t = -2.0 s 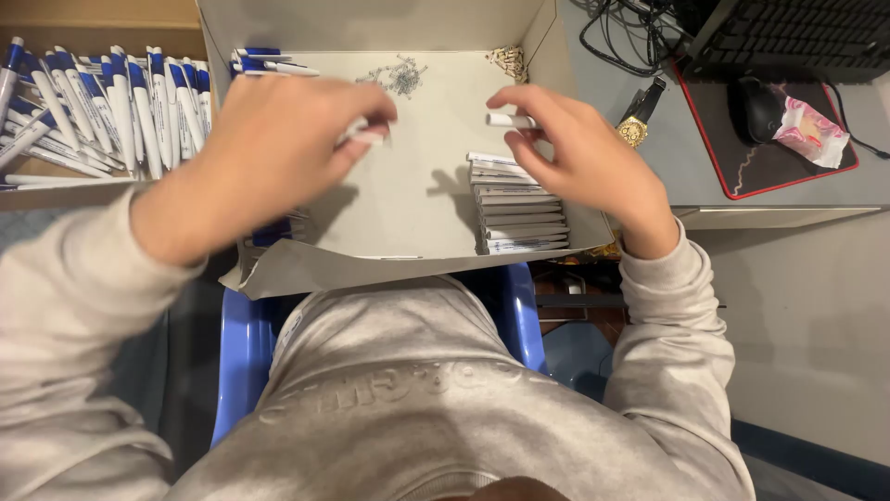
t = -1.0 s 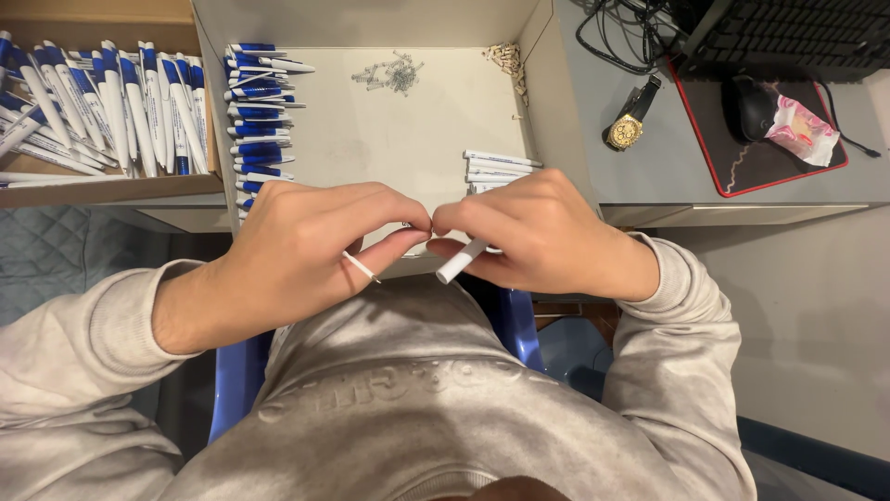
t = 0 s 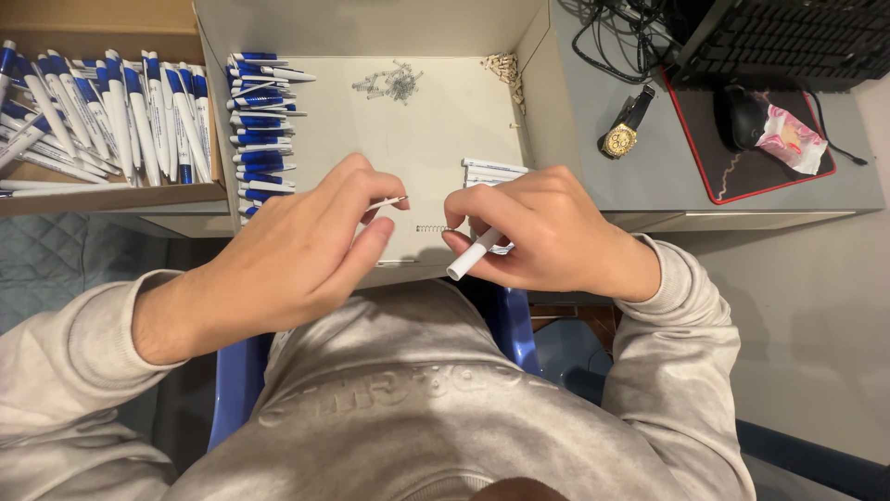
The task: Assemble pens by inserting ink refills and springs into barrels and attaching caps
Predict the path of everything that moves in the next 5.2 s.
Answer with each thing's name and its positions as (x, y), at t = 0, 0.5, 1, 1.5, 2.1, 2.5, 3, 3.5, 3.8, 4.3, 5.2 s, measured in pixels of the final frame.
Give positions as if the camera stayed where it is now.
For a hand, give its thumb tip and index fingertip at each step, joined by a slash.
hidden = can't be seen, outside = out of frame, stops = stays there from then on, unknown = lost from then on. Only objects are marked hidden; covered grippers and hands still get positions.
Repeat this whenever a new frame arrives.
white pen barrel: (478, 250) (491, 233) (520, 197) (507, 207) (511, 208) (515, 205) (507, 209) (493, 213) (468, 171) (460, 183) (466, 208)
thin white ink refill: (375, 206) (400, 205) (389, 180) (396, 188) (396, 191) (390, 187) (395, 191) (411, 196) (391, 182) (419, 192) hidden
small metal spring: (432, 228) (444, 208) (453, 170) (442, 185) (443, 185) (447, 181) (441, 187) (433, 195) (419, 179) (429, 191) hidden
left hand: (385, 225)/(394, 196) (391, 216)/(417, 188) (396, 185)/(400, 169) (404, 193)/(407, 181) (401, 197)/(404, 185) (401, 196)/(399, 174) (405, 199)/(400, 182) (413, 203)/(416, 194) (389, 188)/(400, 176) (401, 190)/(404, 188) (430, 206)/(440, 185)
right hand: (446, 230)/(458, 221) (459, 211)/(470, 202) (476, 172)/(484, 168) (459, 186)/(466, 179) (463, 184)/(468, 180) (466, 181)/(472, 176) (461, 184)/(465, 179) (443, 195)/(454, 188) (466, 174)/(447, 160) (456, 188)/(437, 170) (437, 213)/(442, 199)

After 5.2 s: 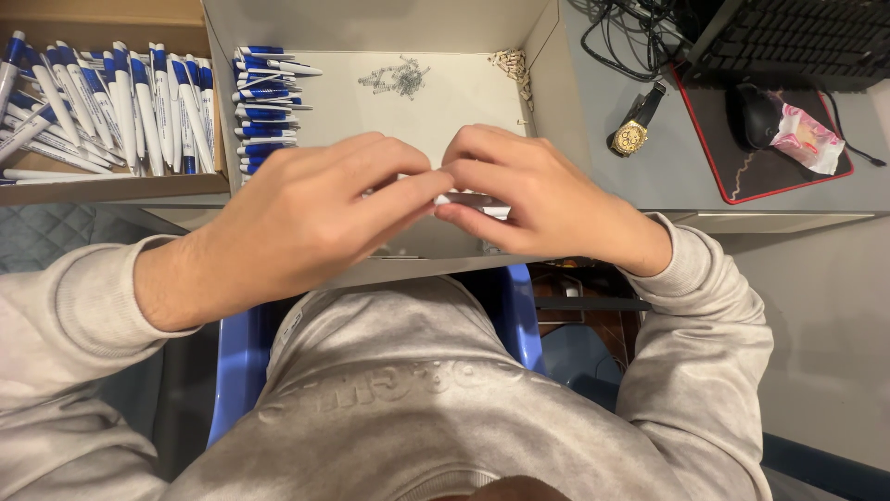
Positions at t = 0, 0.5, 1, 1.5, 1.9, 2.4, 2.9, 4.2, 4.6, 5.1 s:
left hand: (432, 197)/(442, 175) (325, 308)/(340, 267) (336, 312)/(359, 292) (384, 383)/(418, 390) (422, 235)/(458, 213) (415, 218)/(435, 199) (414, 216)/(433, 199) (404, 205)/(416, 207) (404, 207)/(426, 206) (405, 207)/(429, 206)
right hand: (440, 207)/(445, 192) (442, 210)/(438, 202) (441, 216)/(437, 205) (442, 216)/(437, 204) (450, 214)/(437, 202) (442, 212)/(441, 206) (454, 218)/(439, 195) (530, 95)/(522, 100) (534, 91)/(525, 99) (534, 98)/(522, 102)

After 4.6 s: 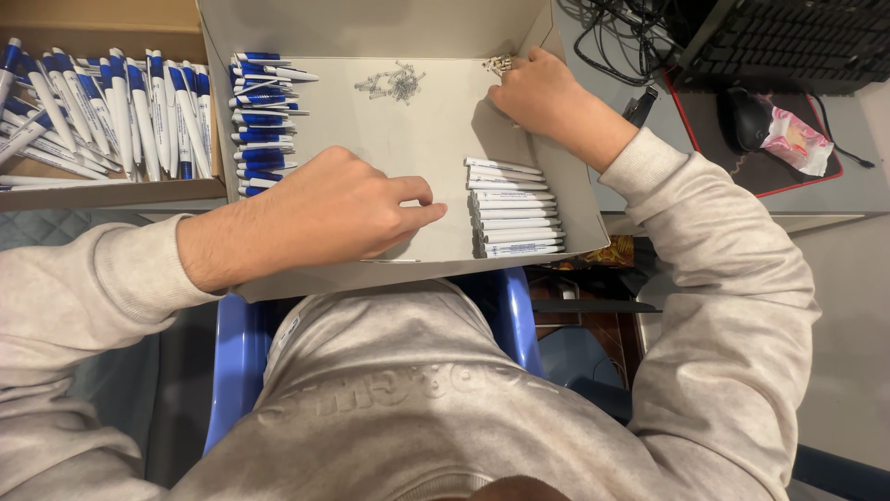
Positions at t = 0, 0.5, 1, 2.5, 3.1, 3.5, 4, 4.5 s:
left hand: (401, 209)/(423, 209) (402, 210)/(426, 209) (392, 198)/(410, 207) (411, 209)/(411, 209) (417, 209)/(405, 212) (419, 209)/(399, 214) (414, 211)/(400, 213) (374, 176)/(382, 172)
right hand: (528, 95)/(519, 104) (528, 103)/(516, 106) (522, 119)/(520, 98) (437, 204)/(441, 206) (435, 205)/(437, 206) (432, 208)/(436, 210) (432, 209)/(442, 215) (439, 192)/(446, 201)

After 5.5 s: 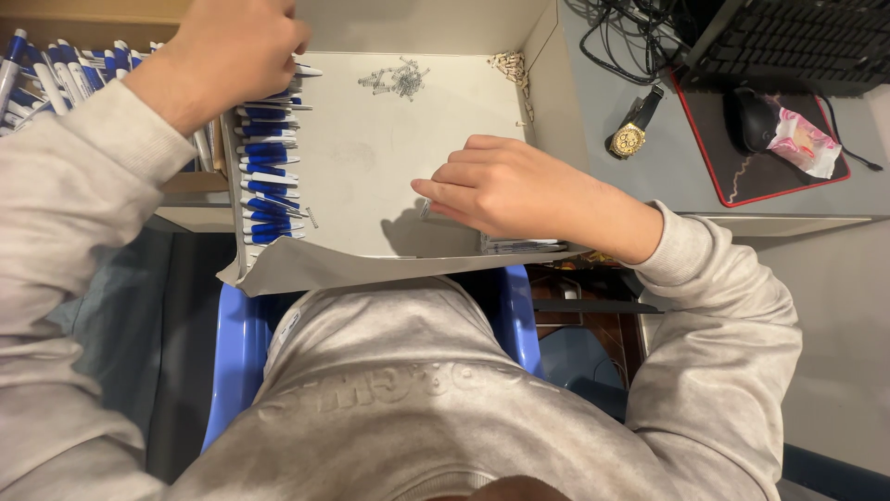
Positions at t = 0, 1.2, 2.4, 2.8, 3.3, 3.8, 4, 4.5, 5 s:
blue pen cap with white clip: hidden hidden hidden hidden hidden (308, 44) (322, 26) (371, 117) (407, 157)
left hand: (282, 51)/(286, 47) (260, 66)/(268, 75) (306, 83)/(290, 84) (307, 86)/(287, 86) (304, 72)/(298, 86) (316, 61)/(320, 45) (319, 48)/(324, 33) (374, 130)/(393, 101) (390, 167)/(419, 146)
right hand: (432, 204)/(421, 185) (434, 205)/(418, 195) (431, 210)/(403, 199) (427, 213)/(403, 199) (430, 200)/(405, 188) (436, 179)/(402, 164) (455, 165)/(408, 144) (446, 152)/(415, 130) (437, 174)/(428, 156)

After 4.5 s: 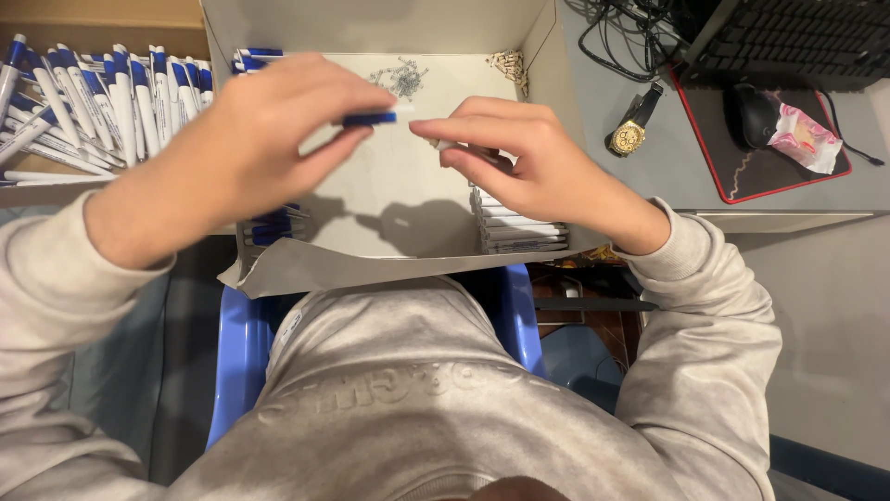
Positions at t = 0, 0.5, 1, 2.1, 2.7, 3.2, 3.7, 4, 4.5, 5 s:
white pen barrel: (473, 153) (470, 164) (474, 164) (482, 179) (484, 187) (485, 190) (485, 193) (488, 190) (492, 193) (459, 195)
blue pen cap with white clip: (367, 120) (405, 157) (407, 164) (421, 176) (424, 182) (429, 188) (430, 190) (430, 189) (401, 191) (374, 194)
left hand: (371, 131)/(391, 102) (388, 168)/(417, 146) (382, 166)/(422, 146) (409, 191)/(426, 168) (418, 198)/(418, 186) (424, 208)/(427, 190) (425, 203)/(436, 189) (427, 203)/(437, 185) (432, 200)/(445, 185) (389, 205)/(399, 186)
right hand: (445, 152)/(413, 131) (436, 175)/(427, 157) (441, 170)/(427, 160) (434, 183)/(442, 156) (436, 186)/(436, 173) (434, 192)/(439, 181) (436, 196)/(444, 162) (436, 202)/(446, 148) (437, 195)/(442, 148) (508, 202)/(504, 179)

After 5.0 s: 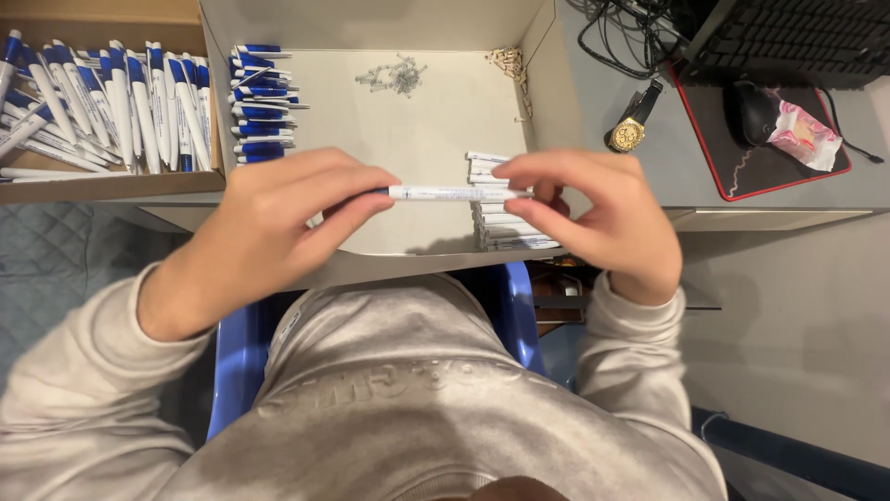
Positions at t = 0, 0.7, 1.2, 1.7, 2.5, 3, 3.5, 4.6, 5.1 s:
blue pen cap with white clip: (373, 192) (384, 204) hidden hidden (365, 187) hidden hidden (384, 209) (385, 220)
left hand: (388, 204)/(399, 184) (389, 218)/(413, 183) (393, 214)/(414, 186) (405, 214)/(422, 183) (397, 197)/(426, 165) (413, 211)/(438, 181) (415, 210)/(436, 189) (398, 224)/(417, 194) (401, 240)/(422, 197)
right hand: (507, 201)/(503, 178) (515, 195)/(505, 188) (514, 198)/(504, 188) (510, 194)/(495, 186) (503, 193)/(487, 192) (513, 180)/(492, 190) (511, 179)/(491, 188) (511, 187)/(505, 183) (511, 189)/(503, 189)

